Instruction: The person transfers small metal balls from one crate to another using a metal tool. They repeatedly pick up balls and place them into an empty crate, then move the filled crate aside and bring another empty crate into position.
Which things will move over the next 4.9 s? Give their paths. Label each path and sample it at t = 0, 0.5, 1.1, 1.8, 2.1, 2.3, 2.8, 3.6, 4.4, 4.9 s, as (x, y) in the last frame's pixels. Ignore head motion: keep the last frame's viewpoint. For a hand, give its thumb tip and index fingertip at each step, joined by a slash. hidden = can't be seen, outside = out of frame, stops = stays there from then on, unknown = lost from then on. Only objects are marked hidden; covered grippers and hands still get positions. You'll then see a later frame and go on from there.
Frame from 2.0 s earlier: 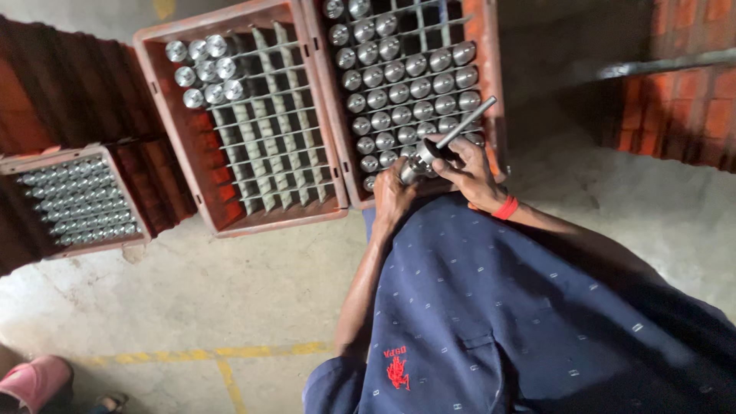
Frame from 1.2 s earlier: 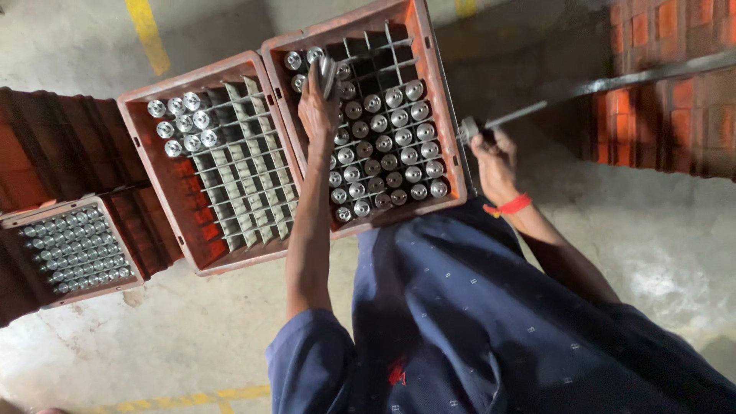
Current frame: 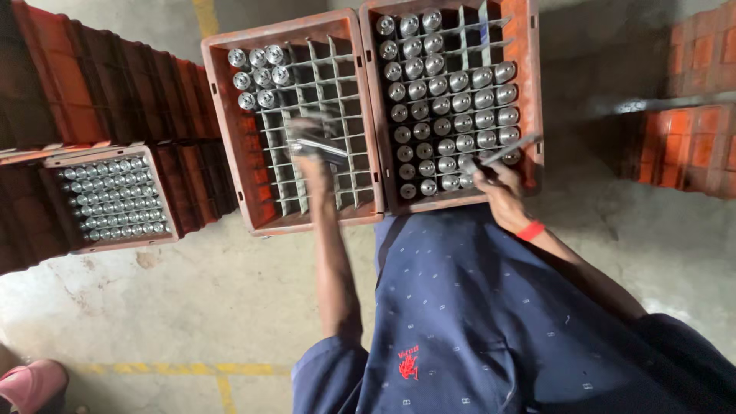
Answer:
metal gauge tool with rod handle: (495, 156) (468, 155) (559, 115) (528, 151) (518, 161) (495, 157) (468, 159) (591, 107) (528, 146) (467, 149)
shiny rounded metal part: (322, 149) (443, 177) (451, 73) (457, 59) stops
shiny rounded metal part: (266, 99) (266, 99) (266, 99) (266, 100) (261, 105) (302, 149) (441, 182) (451, 49) (455, 37) (455, 37)
shiny rounded metal part: (246, 101) (246, 101) (246, 101) (246, 101) (246, 101) (246, 101) (246, 101) (246, 101) (248, 102) (359, 161)
left hand: (312, 132)/(300, 122) (441, 194)/(432, 170) (449, 80)/(442, 46) (277, 100)/(252, 87) (274, 113)/(249, 101) (321, 141)/(305, 134) (439, 196)/(432, 173) (442, 54)/(445, 20) (254, 91)/(233, 80) (381, 159)/(371, 163)
right hand: (473, 175)/(471, 157) (452, 182)/(451, 156) (533, 129)/(534, 119) (505, 167)/(509, 147) (495, 178)/(495, 160) (471, 180)/(470, 162) (454, 185)/(450, 159) (565, 117)/(565, 110) (503, 164)/(501, 149) (448, 174)/(445, 151)

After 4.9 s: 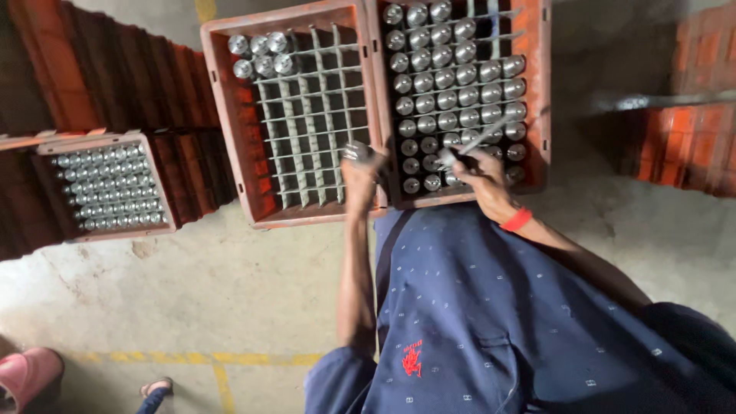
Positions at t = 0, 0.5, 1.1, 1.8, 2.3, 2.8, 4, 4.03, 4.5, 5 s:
metal gauge tool with rod handle: (471, 144) (472, 157) (570, 133) (537, 162) (499, 146) (481, 155) (554, 150) (553, 150) (520, 155) (449, 141)
small metal ring gauge: hidden (440, 190) hidden hidden hidden (443, 186) hidden hidden (246, 101) (403, 184)
shiny rounded metal part: (361, 154) (448, 182) (454, 17) (462, 5) stops
shiny rounded metal part: (283, 63) (283, 63) (283, 63) (282, 66) (339, 117) (451, 179) (489, 47) stops
shiny rounded metal part: (263, 66) (263, 66) (263, 66) (263, 66) (263, 66) (263, 66) (263, 66) (263, 66) (260, 83) (411, 177)
left hand: (383, 152)/(373, 156) (451, 199)/(449, 184) (455, 20)/outside (293, 50)/(258, 38) (362, 112)/(352, 113) (458, 196)/(451, 177) (284, 77)/(248, 66) (283, 76)/(245, 61) (270, 89)/(245, 80) (414, 188)/(403, 171)
right hand: (452, 169)/(449, 145) (462, 189)/(454, 167) (547, 140)/(551, 143) (514, 172)/(512, 169) (476, 170)/(472, 153) (466, 183)/(460, 157) (531, 158)/(532, 147) (529, 158)/(530, 146) (500, 173)/(500, 154) (434, 172)/(430, 151)

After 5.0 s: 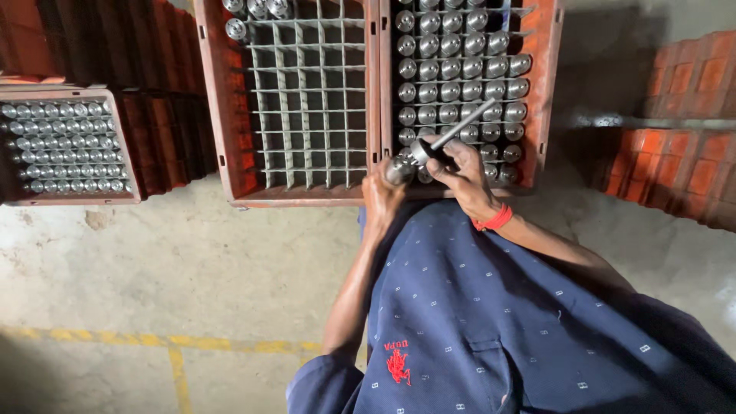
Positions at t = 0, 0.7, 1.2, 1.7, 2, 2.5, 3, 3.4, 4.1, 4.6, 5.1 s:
metal gauge tool with rod handle: (446, 135) (499, 137) (572, 125) (554, 155) (534, 171) (494, 151) (474, 164) (542, 130) (560, 166) (536, 191) (520, 194)
small metal ring gauge: (392, 175) (451, 177) hidden hidden hidden hidden (435, 192) hidden hidden hidden (265, 76)
shiny rounded metal part: (401, 168) (467, 165) (505, 45) (521, 42) stops
shiny rounded metal part: (236, 29) (236, 29) (236, 29) (236, 29) (236, 30) (314, 133) (443, 185) (445, 152) (499, 18) stops
shiny rounded metal part: (277, 6) (277, 6) (277, 6) (277, 6) (277, 6) (277, 6) (277, 6) (277, 6) (277, 6) (277, 6) (281, 75)
left hand: (403, 181)/(394, 162) (469, 185)/(458, 171) (494, 63)/(513, 27) (268, 58)/(210, 15) (250, 15)/(228, 5) (324, 124)/(317, 120) (449, 201)/(441, 179) (454, 161)/(434, 135) (434, 47)/(427, 29) (297, 19)/outside (314, 82)/(282, 68)
right hand: (428, 165)/(425, 143) (480, 171)/(475, 147) (549, 135)/(554, 124) (530, 163)/(533, 151) (512, 178)/(517, 163) (470, 168)/(467, 153) (459, 193)/(452, 166) (517, 147)/(515, 133) (539, 171)/(544, 166) (522, 201)/(523, 188) (502, 205)/(502, 194)

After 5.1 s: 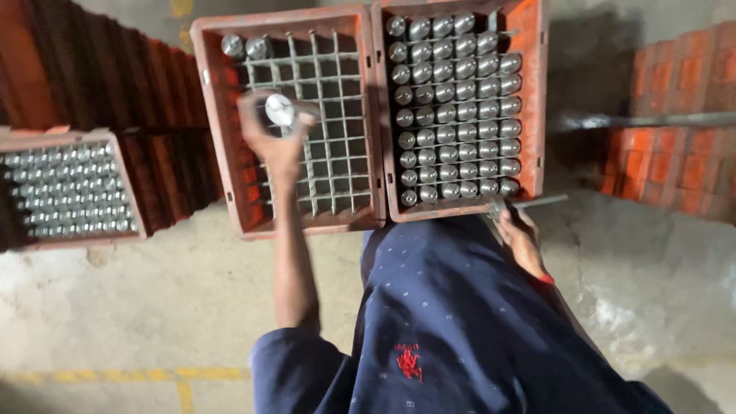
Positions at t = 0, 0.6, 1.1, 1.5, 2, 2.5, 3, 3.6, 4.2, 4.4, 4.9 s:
metal gauge tool with rod handle: (520, 204) (468, 178) (564, 131) (549, 159) (533, 175) (513, 189) (464, 163) (487, 169) (563, 158) (555, 165) (530, 185)
small metal ring gauge: (267, 113) (428, 206) hidden hidden hidden hidden hidden (443, 201) hidden hidden hidden
shiny rounded metal part: (282, 110) (434, 201) (432, 106) (481, 25) (487, 19) stops
shiny rounded metal part: (256, 47) (256, 47) (256, 47) (256, 47) (256, 47) (253, 49) (394, 177) (456, 192) (500, 41) (510, 39) (510, 39)
left hand: (314, 114)/(282, 104) (434, 211)/(426, 193) (436, 114)/(418, 94) (464, 38)/(463, 9) (271, 63)/(227, 46) (269, 46)/(243, 23) (402, 180)/(394, 172) (452, 206)/(447, 194) (490, 52)/(504, 24) (444, 61)/(448, 40) (242, 44)/(201, 15)
right hand: (503, 215)/(502, 204) (455, 207)/(449, 179) (543, 146)/(546, 128) (532, 170)/(533, 156) (512, 188)/(513, 170) (492, 202)/(491, 188) (449, 187)/(446, 168) (474, 198)/(467, 173) (536, 167)/(542, 152) (529, 175)/(534, 160) (505, 197)/(509, 180)

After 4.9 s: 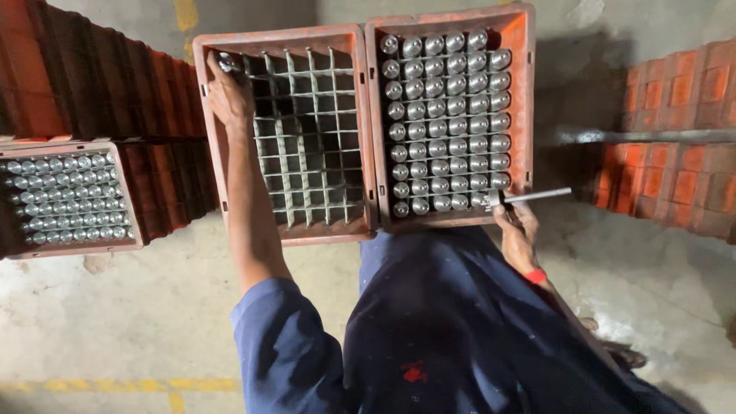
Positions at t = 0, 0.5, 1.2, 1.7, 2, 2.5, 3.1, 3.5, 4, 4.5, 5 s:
metal gauge tool with rod handle: (522, 198) (509, 206) (486, 189) (529, 167) (610, 153) (580, 202) (462, 226) (467, 253) (418, 191) (529, 208) (541, 183)
red plastic crate with dividers: (451, 117) (451, 117) (451, 117) (451, 117) (451, 117) (451, 117) (424, 119) (419, 117) (421, 109) (464, 172) (436, 186)
small metal ring gauge: hidden (186, 107) (435, 224) hidden hidden hidden hidden hidden hidden hidden hidden
shiny rounded metal part: (228, 63) (219, 87) (444, 215) (457, 200) (436, 75) (475, 39) hidden hidden hidden hidden hidden
left hand: (242, 59)/(203, 31) (218, 95)/(190, 80) (451, 229)/(446, 214) (454, 215)/(446, 204) (422, 86)/(417, 74) (450, 61)/(446, 27) (395, 179)/(379, 158) (411, 175)/(398, 158) (393, 181)/(376, 174) (498, 251)/(486, 232) (370, 181)/(365, 190)
right hand: (497, 209)/(502, 193) (487, 217)/(492, 201) (469, 215)/(465, 192) (516, 187)/(510, 168) (582, 162)/(588, 147) (567, 205)/(562, 203) (452, 211)/(444, 225) (460, 233)/(445, 247) (413, 167)/(421, 178) (506, 214)/(500, 221) (520, 191)/(529, 186)

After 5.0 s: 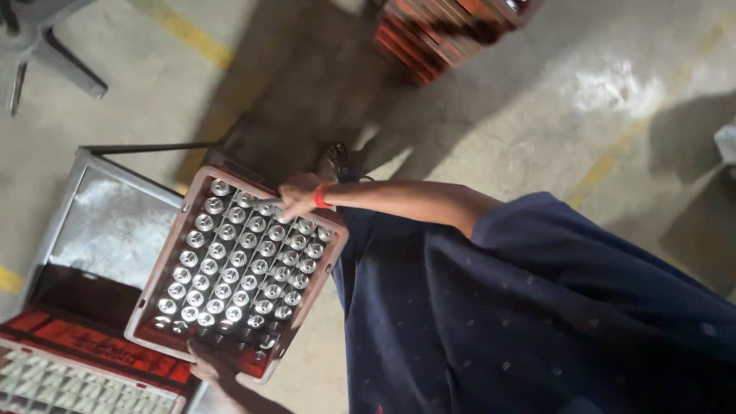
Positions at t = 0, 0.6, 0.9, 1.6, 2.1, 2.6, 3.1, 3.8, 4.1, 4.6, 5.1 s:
metal gauge tool with rod handle: (287, 195) (323, 176) (379, 121) outside outside hidden hidden (286, 215) (173, 305) (167, 290) (226, 205)
red plastic crate with dividers: (238, 274) (277, 263) (333, 203) outside outside outside outside hidden hidden hidden hidden
red plastic crate with dividers: (86, 377) (86, 377) (86, 377) (86, 377) (86, 377) (86, 377) (86, 377) (86, 377) (86, 377) (104, 365) (158, 273)
small metal ring gauge: hidden hidden hidden hidden hidden (390, 151) (446, 288) (361, 331) (366, 362) (299, 399) (249, 383)
left hand: (198, 322)/(212, 321) (243, 351)/(252, 340) (294, 281)/(296, 269) (452, 29)/(442, 34) outside (380, 128)/(376, 127) (422, 268)/(423, 270) (339, 331)/(343, 326) (343, 360)/(349, 355) (283, 384)/(292, 382) (239, 365)/(242, 363)
right hand: (274, 226)/(286, 206) (322, 195)/(329, 182) (374, 140)/(380, 129) outside outside outside (386, 206)/(387, 200) (246, 234)/(272, 234) (127, 331)/(166, 312) (162, 320)/(163, 294) (215, 223)/(231, 208)

